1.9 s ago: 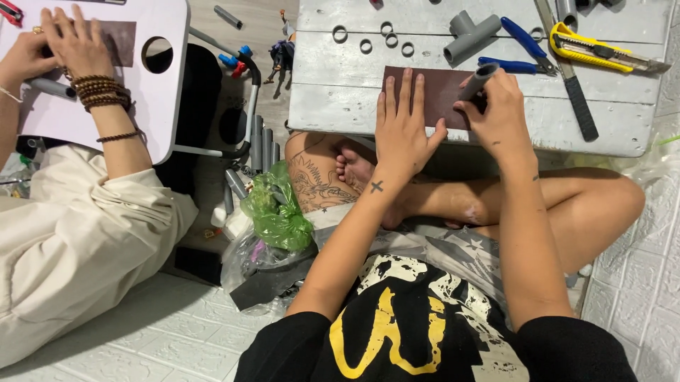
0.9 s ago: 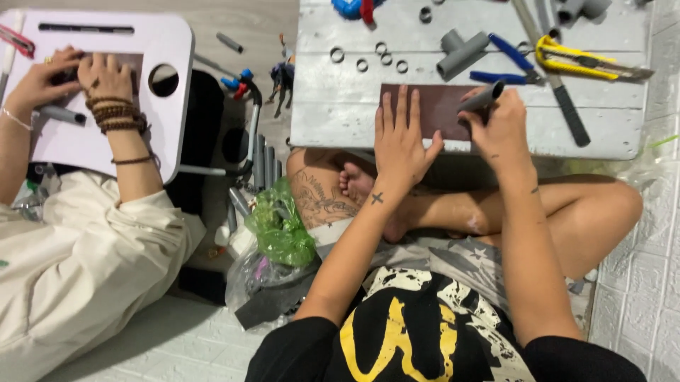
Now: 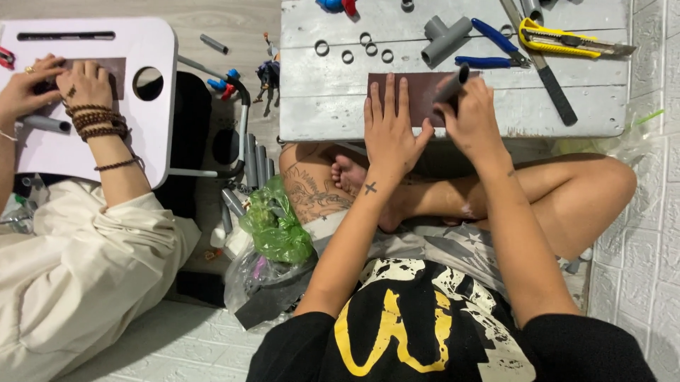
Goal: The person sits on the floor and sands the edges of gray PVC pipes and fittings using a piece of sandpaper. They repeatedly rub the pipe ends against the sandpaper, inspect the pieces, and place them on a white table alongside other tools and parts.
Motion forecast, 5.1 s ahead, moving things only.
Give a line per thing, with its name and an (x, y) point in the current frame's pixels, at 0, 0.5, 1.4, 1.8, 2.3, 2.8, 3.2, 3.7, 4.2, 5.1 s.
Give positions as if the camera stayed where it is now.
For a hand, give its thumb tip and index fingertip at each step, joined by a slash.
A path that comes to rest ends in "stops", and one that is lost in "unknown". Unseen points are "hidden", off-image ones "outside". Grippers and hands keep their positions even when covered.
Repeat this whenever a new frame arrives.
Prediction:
gray PVC pipe with angled tip: (453, 85) (467, 88) (450, 82) (469, 89) (464, 85) (456, 78) (548, 87) (539, 44) (481, 76) outside
left hand: (428, 123)/(404, 81) (429, 124)/(403, 81) (429, 123)/(403, 81) (427, 123)/(402, 80) (428, 124)/(403, 79) (428, 125)/(402, 80) (411, 98)/(404, 82) (434, 59)/(438, 41) (485, 58)/(494, 34) outside
right hand: (440, 107)/(443, 92) (445, 108)/(452, 92) (441, 109)/(445, 94) (443, 109)/(449, 95) (441, 102)/(447, 91) (436, 96)/(448, 81) (467, 97)/(498, 87) (495, 76)/(510, 58) (496, 102)/(443, 84) outside

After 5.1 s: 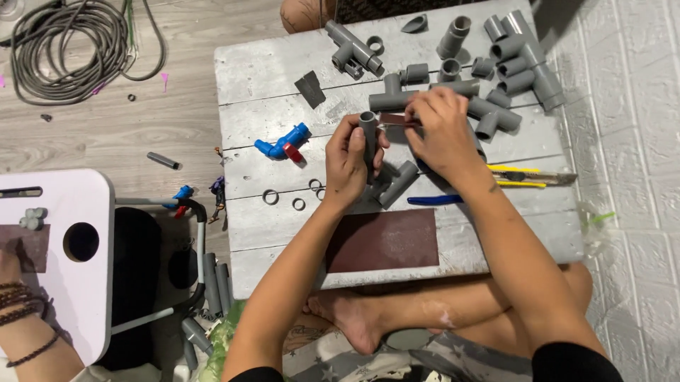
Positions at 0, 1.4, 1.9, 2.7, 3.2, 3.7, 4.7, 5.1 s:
gray PVC pipe with angled tip: (369, 143) (388, 162) (375, 154) (422, 250) (510, 281) (454, 258) (457, 250) (452, 253)
small folded brown sandpaper: (401, 120) (387, 135) (405, 126) (426, 140) (426, 140) hidden hidden hidden
left hand: (357, 125)/(378, 125) (378, 144)/(393, 157) (367, 137)/(391, 148) (407, 238)/(410, 229) (464, 314)/(443, 265) (425, 320)/(439, 293) (425, 256)/(413, 218) (427, 255)/(414, 218)
right hand: (411, 123)/(416, 119) (398, 140)/(374, 128) (407, 123)/(401, 121) (421, 276)/(433, 260) (463, 273)/(487, 263) (438, 257)/(444, 251) (435, 248)/(444, 238) (433, 249)/(438, 241)

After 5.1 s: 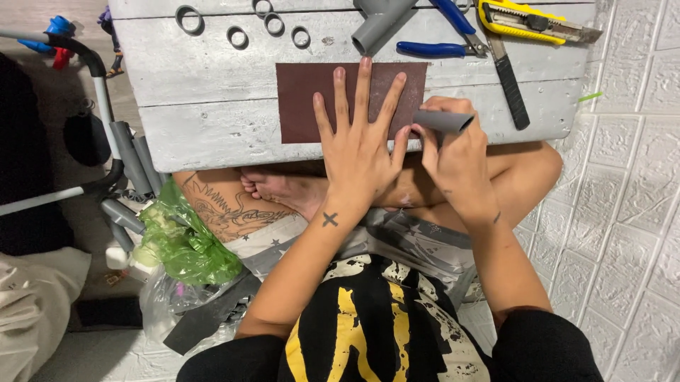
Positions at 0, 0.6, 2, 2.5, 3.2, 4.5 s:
gray PVC pipe with angled tip: (442, 121) (444, 111) (396, 128) (390, 108) (389, 120) (391, 122)
large brown sandpaper sheet: (351, 103) (351, 103) (340, 112) (339, 106) stops
left hand: (410, 124)/(400, 73) (409, 123)/(400, 73) (366, 145)/(334, 97) (382, 147)/(359, 77) stops
right hand: (419, 116)/(427, 105) (420, 106)/(430, 95) (379, 132)/(385, 122) (370, 111)/(377, 103) (368, 117)/(376, 111) (370, 122)/(376, 119)

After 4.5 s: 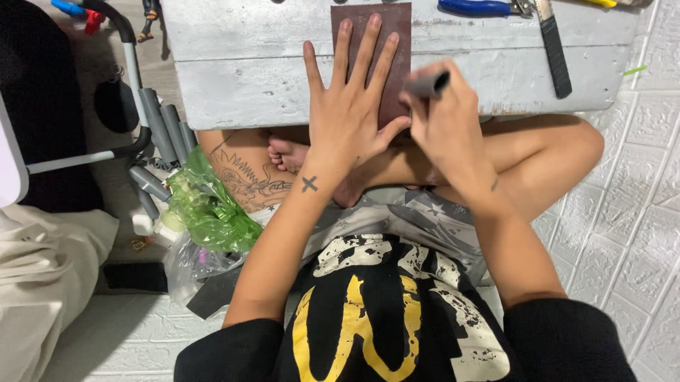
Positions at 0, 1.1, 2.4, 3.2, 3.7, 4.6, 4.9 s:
gray PVC pipe with angled tip: (427, 84) (431, 81) (426, 84) (557, 1) outside outside outside
left hand: (418, 115)/(394, 34) (420, 91)/(387, 5) (422, 92)/outside (394, 22)/outside outside unknown
right hand: (405, 85)/(412, 81) (403, 77)/(413, 66) (401, 74)/(408, 64) (440, 16)/outside (548, 53)/outside outside outside

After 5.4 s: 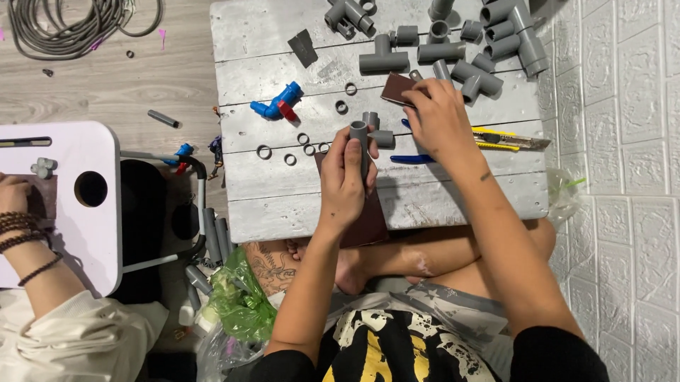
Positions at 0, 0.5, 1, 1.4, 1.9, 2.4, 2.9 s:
gray PVC pipe with angled tip: (360, 150) (363, 159) (373, 168) (361, 176) (355, 163) (357, 171) (367, 181)
small folded brown sandpaper: (404, 90) (403, 119) (382, 149) (374, 161) (397, 170) (398, 187) (386, 173)
left hand: (351, 139)/(375, 132) (359, 151)/(379, 146) (366, 155)/(385, 163) (367, 161)/(383, 174) (363, 159)/(369, 154) (388, 176)/(374, 175) (371, 182)/(382, 174)
right hand: (407, 109)/(406, 96) (406, 116)/(397, 102) (390, 156)/(372, 144) (380, 167)/(364, 152) (406, 169)/(394, 156) (394, 194)/(396, 166) (394, 187)/(380, 167)

